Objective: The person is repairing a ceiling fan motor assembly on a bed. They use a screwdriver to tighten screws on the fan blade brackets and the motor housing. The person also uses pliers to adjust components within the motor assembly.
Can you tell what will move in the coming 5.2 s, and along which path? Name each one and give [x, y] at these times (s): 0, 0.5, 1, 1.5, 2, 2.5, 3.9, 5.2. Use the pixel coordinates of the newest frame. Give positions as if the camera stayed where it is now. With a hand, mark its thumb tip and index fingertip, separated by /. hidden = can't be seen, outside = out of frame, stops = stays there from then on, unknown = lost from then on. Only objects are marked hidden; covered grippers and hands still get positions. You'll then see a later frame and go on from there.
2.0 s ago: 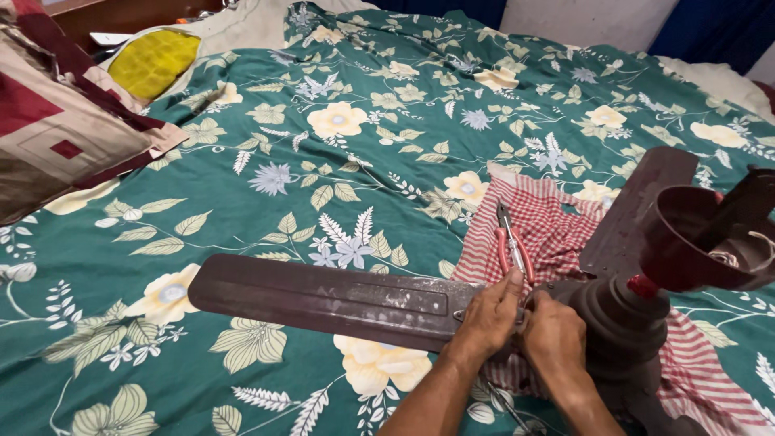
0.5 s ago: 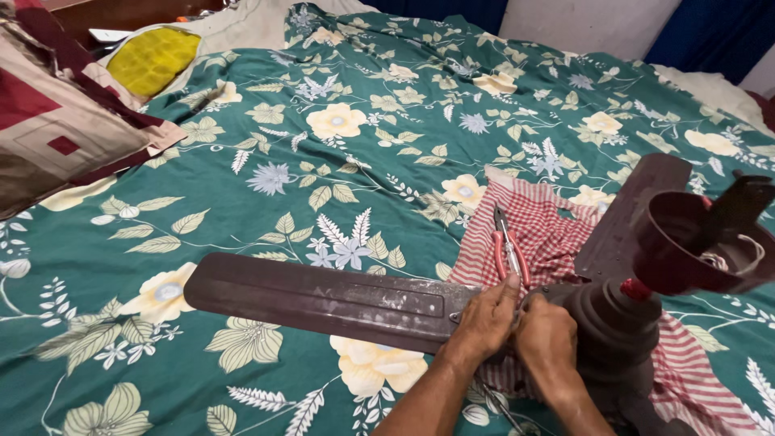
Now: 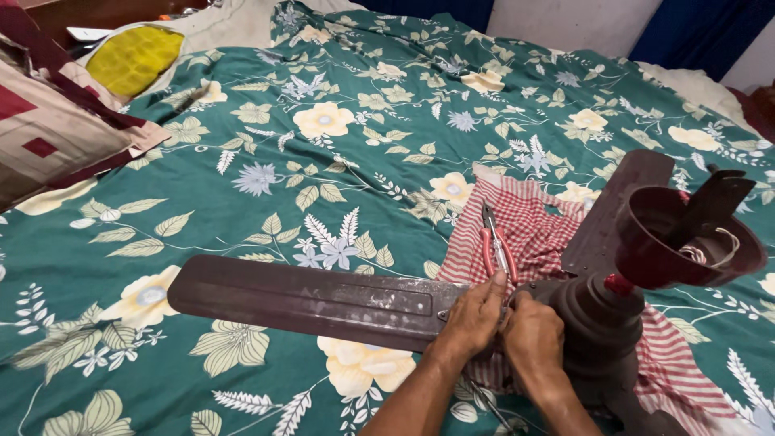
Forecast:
left hand: [500, 273]/[503, 302] [501, 275]/[505, 294] [501, 274]/[506, 295] [503, 272]/[504, 277] [502, 272]/[507, 282] [501, 270]/[501, 269] [497, 269]/[501, 274] [513, 333]/[512, 288]
right hand: [504, 306]/[517, 310] [506, 308]/[520, 312] [507, 306]/[519, 310] [514, 308]/[523, 307] [507, 309]/[520, 299] [508, 311]/[522, 304] [505, 308]/[523, 308] [515, 395]/[508, 375]

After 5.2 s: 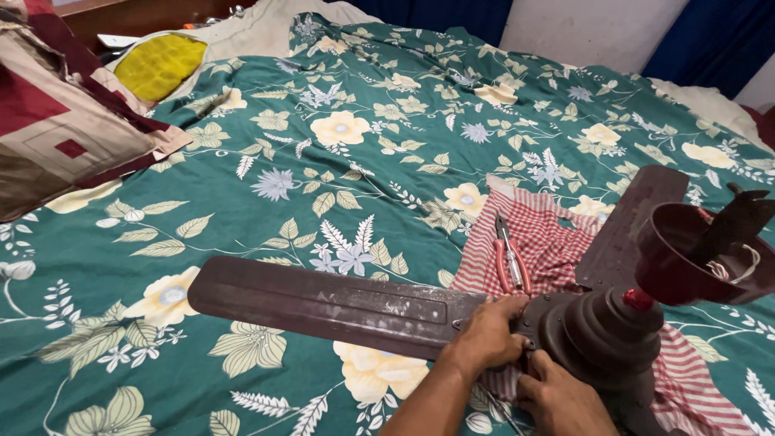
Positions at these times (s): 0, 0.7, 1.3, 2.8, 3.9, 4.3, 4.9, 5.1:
dark brown fan blade: [338, 306] [337, 303] [347, 292] [339, 288] [343, 292] [351, 290] stops
left hand: [524, 343]/[524, 298] [513, 346]/[510, 327] [518, 357]/[508, 331] [518, 316]/[518, 301] [529, 323]/[526, 303] [532, 321]/[529, 304] [512, 320]/[524, 300] [505, 321]/[521, 299]
right hand: [525, 405]/[517, 385] [548, 357]/[548, 342] [546, 349]/[545, 335] [524, 345]/[539, 345] [531, 337]/[540, 336] [530, 340]/[540, 336] [520, 330]/[540, 334] [528, 342]/[538, 333]

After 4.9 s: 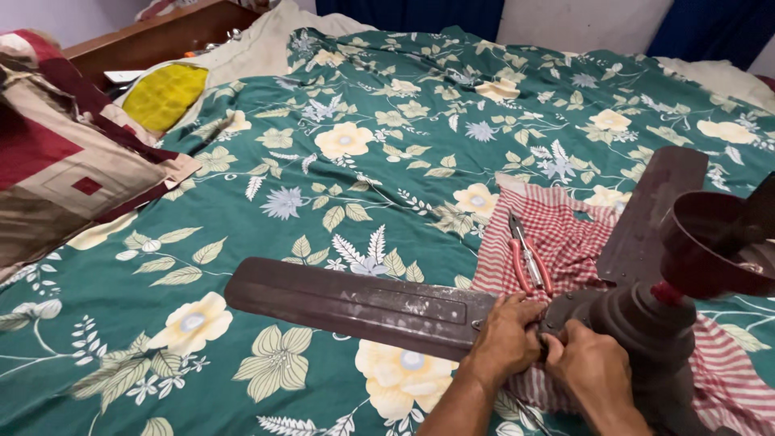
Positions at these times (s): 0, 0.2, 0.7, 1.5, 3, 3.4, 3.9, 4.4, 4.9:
left hand: [534, 328]/[545, 306] [527, 329]/[542, 304] [547, 318]/[536, 301] [532, 286]/[517, 281] [524, 283]/[529, 294] [523, 284]/[527, 294] [524, 284]/[529, 309] stops

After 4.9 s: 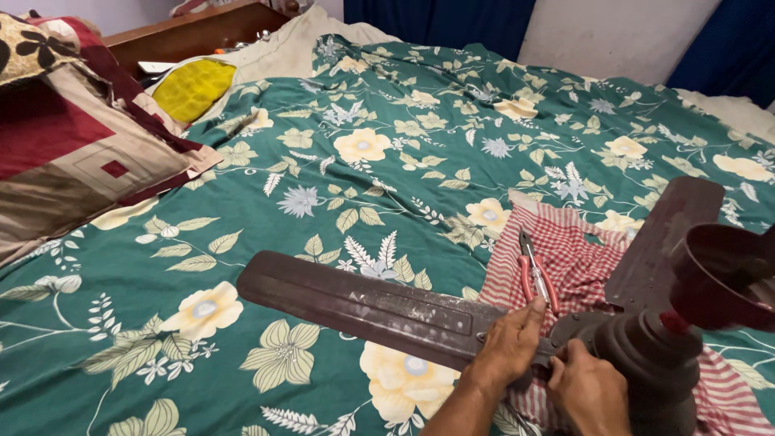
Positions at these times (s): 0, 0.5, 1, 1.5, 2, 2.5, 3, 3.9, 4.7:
left hand: [539, 299]/[540, 322] [539, 298]/[541, 320] [541, 299]/[541, 318] [544, 306]/[542, 302] stops

